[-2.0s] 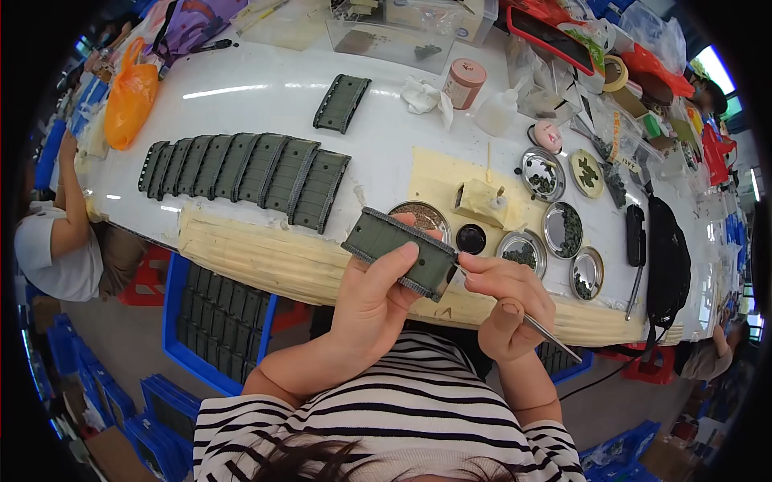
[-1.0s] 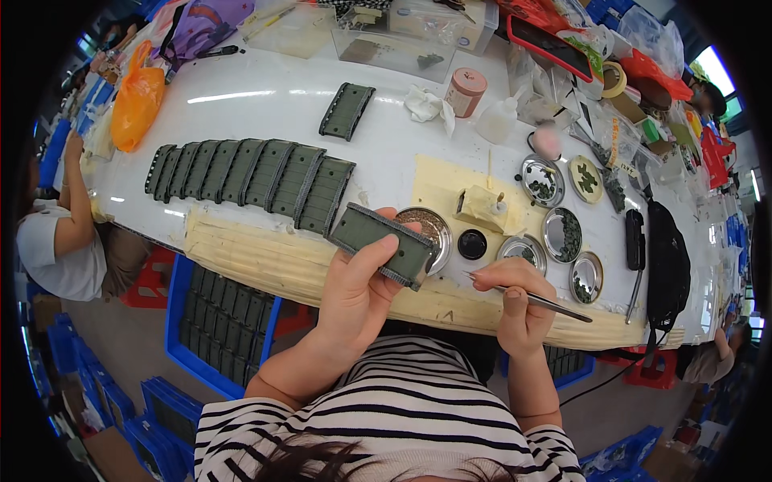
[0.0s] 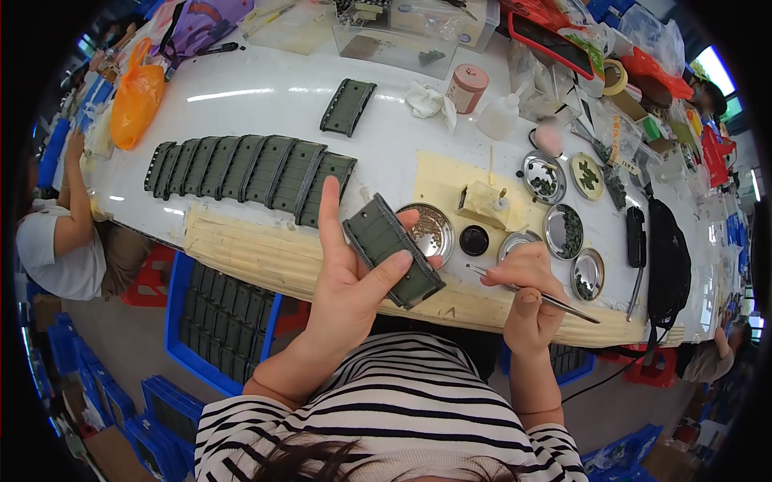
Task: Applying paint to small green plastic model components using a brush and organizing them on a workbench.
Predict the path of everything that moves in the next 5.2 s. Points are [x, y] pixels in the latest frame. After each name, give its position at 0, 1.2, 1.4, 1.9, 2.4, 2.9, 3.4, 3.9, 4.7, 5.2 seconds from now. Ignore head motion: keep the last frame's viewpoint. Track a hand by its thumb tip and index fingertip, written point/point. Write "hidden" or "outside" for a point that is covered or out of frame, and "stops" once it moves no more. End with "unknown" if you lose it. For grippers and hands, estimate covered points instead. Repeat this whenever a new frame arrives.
green plastic model panel: [392, 251] [443, 280] [443, 282] [453, 293] [453, 294] [452, 291] [432, 269] [388, 241] [396, 243] [402, 247]
metal tweezers: [534, 294] [501, 347] [524, 344] [529, 304] [525, 311] [522, 313] [553, 276] [525, 265] [544, 310] [527, 297]
left hand: [404, 256]/[341, 184] [445, 269]/[448, 286] [441, 259]/[444, 282] [439, 254]/[447, 285] [439, 256]/[445, 282] [438, 254]/[447, 278] [436, 272]/[424, 206] [393, 248]/[387, 198] [396, 237]/[399, 205] [405, 241]/[408, 210]
right hand: [517, 289]/[489, 273] [445, 350]/[461, 305] [478, 366]/[478, 305] [497, 307]/[486, 275] [481, 322]/[475, 281] [472, 324]/[471, 282] [536, 259]/[512, 256] [500, 245]/[491, 244] [521, 295]/[495, 277] [492, 285]/[473, 272]

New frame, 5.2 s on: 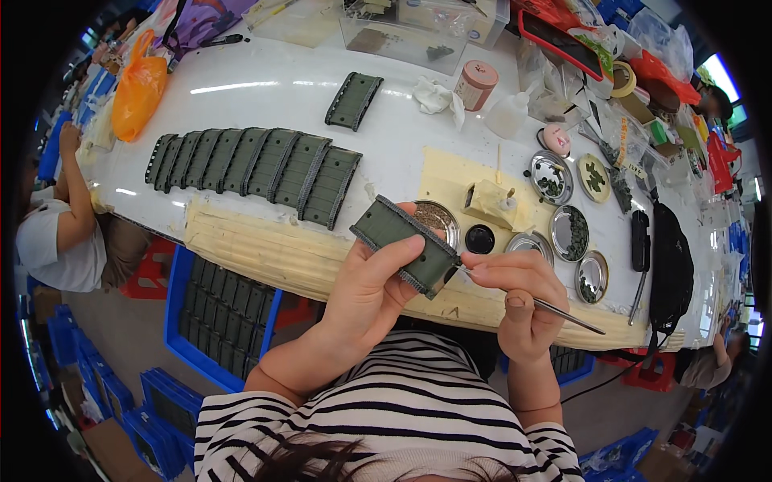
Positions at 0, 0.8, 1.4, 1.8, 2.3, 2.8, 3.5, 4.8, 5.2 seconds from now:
green plastic model panel: [407, 246] [405, 244] [408, 246] [418, 251] [422, 255] [423, 256] [422, 252] [412, 200] [422, 216]
metal tweezers: [533, 300] [525, 303] [524, 312] [520, 334] [519, 342] [520, 343] [520, 339] [550, 325] [537, 333]
left hand: [409, 240]/[413, 208] [409, 235]/[411, 208] [412, 239]/[414, 210] [423, 244]/[428, 212] [423, 244]/[437, 220] [425, 247]/[437, 221] [422, 245]/[437, 214] [356, 181]/[426, 187] [360, 198]/[413, 193]
right hand: [498, 287]/[479, 273] [488, 284]/[474, 268] [484, 294]/[474, 276] [472, 333]/[478, 293] [468, 333]/[474, 298] [466, 340]/[473, 302] [469, 347]/[480, 299] [559, 347]/[509, 292] [526, 358]/[502, 295]

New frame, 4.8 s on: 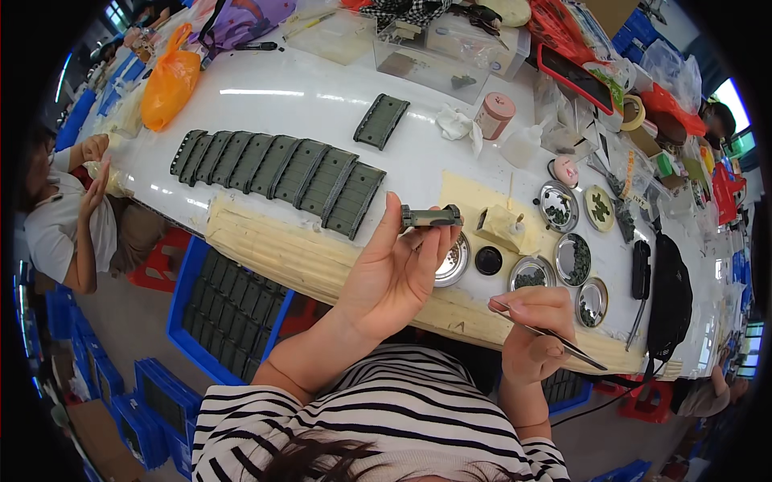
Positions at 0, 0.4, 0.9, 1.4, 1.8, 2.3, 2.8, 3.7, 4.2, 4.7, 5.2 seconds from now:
green plastic model panel: [431, 218] [438, 234] [445, 247] [446, 250] [398, 237] [276, 209] [276, 214] [277, 214] [278, 211] [280, 209] [301, 228]
metal tweezers: [549, 337] [537, 344] [527, 347] [520, 338] [512, 332] [363, 86] [321, 99] [324, 96] [326, 95] [336, 85] [579, 278]
left hand: [380, 196]/[443, 207] [382, 212]/[431, 212] [400, 224]/[439, 212] [406, 227]/[438, 212] [336, 216]/[390, 194] [244, 212]/[272, 167] [248, 216]/[272, 168] [252, 220]/[278, 168] unknown
right hand: [556, 357]/[513, 307] [525, 365]/[506, 309] [495, 370]/[500, 310] [488, 377]/[502, 301] [468, 332]/[494, 289] [334, 126]/[338, 123] [306, 131]/[316, 129] [305, 127]/[328, 123] [308, 125]/[335, 124] [315, 114]/[338, 117] [546, 269]/[543, 269]

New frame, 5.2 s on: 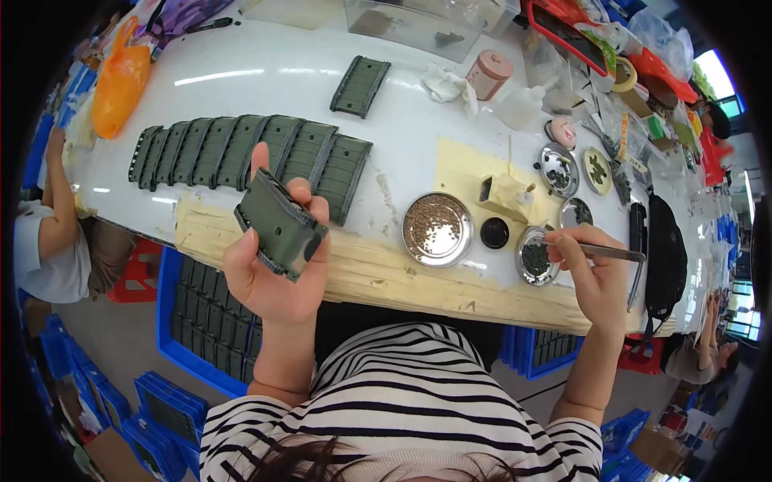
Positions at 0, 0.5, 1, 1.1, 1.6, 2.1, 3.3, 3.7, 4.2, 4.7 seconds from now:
green plastic model panel: [281, 224] [376, 256] [364, 240] [360, 238] [381, 251] [446, 255] [460, 271] [458, 278] [413, 241] [404, 237]
metal tweezers: [591, 249] [589, 263] [510, 265] [506, 264] [522, 263] [540, 292] [523, 321] [565, 306] [549, 257] [548, 257]
left hand: [243, 237]/[269, 151] [346, 268]/[367, 168] [352, 230]/[370, 191] [354, 228]/[368, 194] [378, 242]/[374, 195] [446, 248]/[453, 266] [446, 243]/[459, 272] [450, 257]/[463, 226] [423, 252]/[418, 200] [413, 239]/[407, 192]
right hand: [557, 241]/[552, 239] [562, 249]/[559, 239] [470, 259]/[472, 239] [467, 257]/[472, 238] [480, 252]/[481, 235] [492, 286]/[491, 263] [476, 320]/[482, 280] [530, 291]/[524, 276] [522, 237]/[517, 235] [520, 235]/[514, 233]

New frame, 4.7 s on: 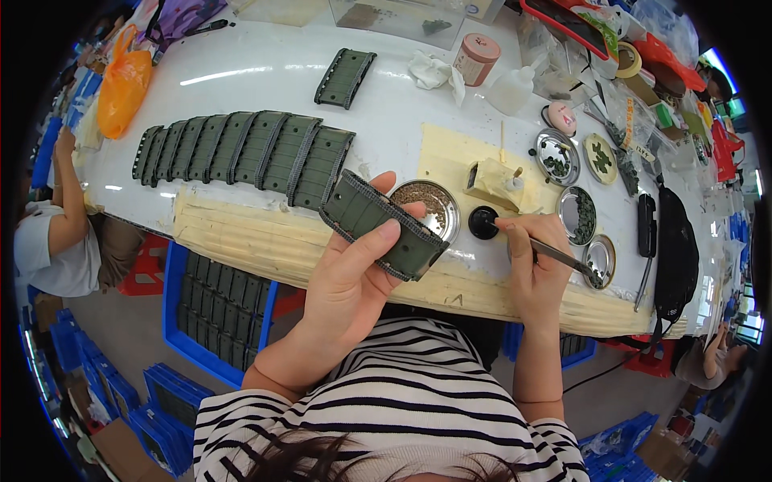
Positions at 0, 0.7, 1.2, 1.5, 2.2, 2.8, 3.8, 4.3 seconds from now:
green plastic model panel: [384, 225] [382, 220] [401, 218] [398, 219] [396, 219] [394, 219] [406, 217] [414, 217]
metal tweezers: [543, 248] [535, 250] [521, 311] [518, 303] [519, 297] [525, 286] [506, 330] [500, 339]
left hand: [389, 226]/[389, 180] [378, 211]/[384, 181] [391, 206]/[408, 182] [391, 212]/[405, 182] unknown
right hand: [513, 224]/[506, 222] [502, 230]/[503, 229] [475, 302]/[466, 281] [474, 294]/[463, 272] [474, 285]/[462, 269] [479, 272]/[465, 262] [459, 307]/[459, 285] [448, 319]/[454, 294]

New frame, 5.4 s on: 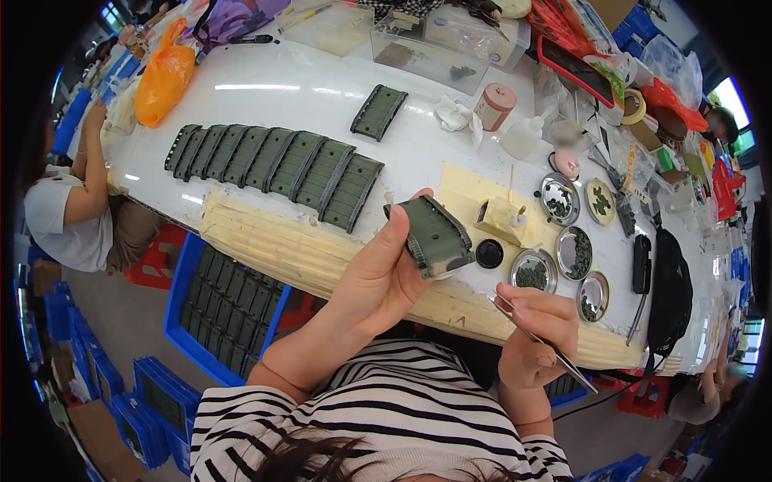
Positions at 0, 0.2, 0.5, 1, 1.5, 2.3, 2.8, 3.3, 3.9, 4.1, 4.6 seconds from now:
green plastic model panel: [432, 235] [434, 226] [437, 216] [437, 218] [440, 228] [429, 234] [426, 236] [426, 237] [443, 235] [451, 219] [451, 217]
metal tweezers: [544, 345] [535, 349] [520, 340] [516, 325] [525, 333] [509, 339] [508, 340] [504, 340] [501, 356] [499, 347] [508, 336]
left hand: [383, 203]/[433, 195] [370, 194]/[438, 202] [382, 183]/[444, 201] [382, 181]/[448, 199] [384, 196]/[443, 216] [380, 237]/[411, 194] [373, 241]/[408, 195] [373, 238]/[410, 195] [372, 214]/[435, 197] [386, 193]/[455, 210] [396, 190]/[461, 208]
right hand: [537, 341]/[519, 309] [508, 362]/[507, 311] [466, 326]/[495, 289] [467, 290]/[482, 262] [469, 306]/[490, 277] [472, 329]/[480, 293] [473, 317]/[473, 293] [460, 328]/[466, 298] [448, 365]/[468, 315] [449, 359]/[473, 307] [458, 344]/[482, 289]

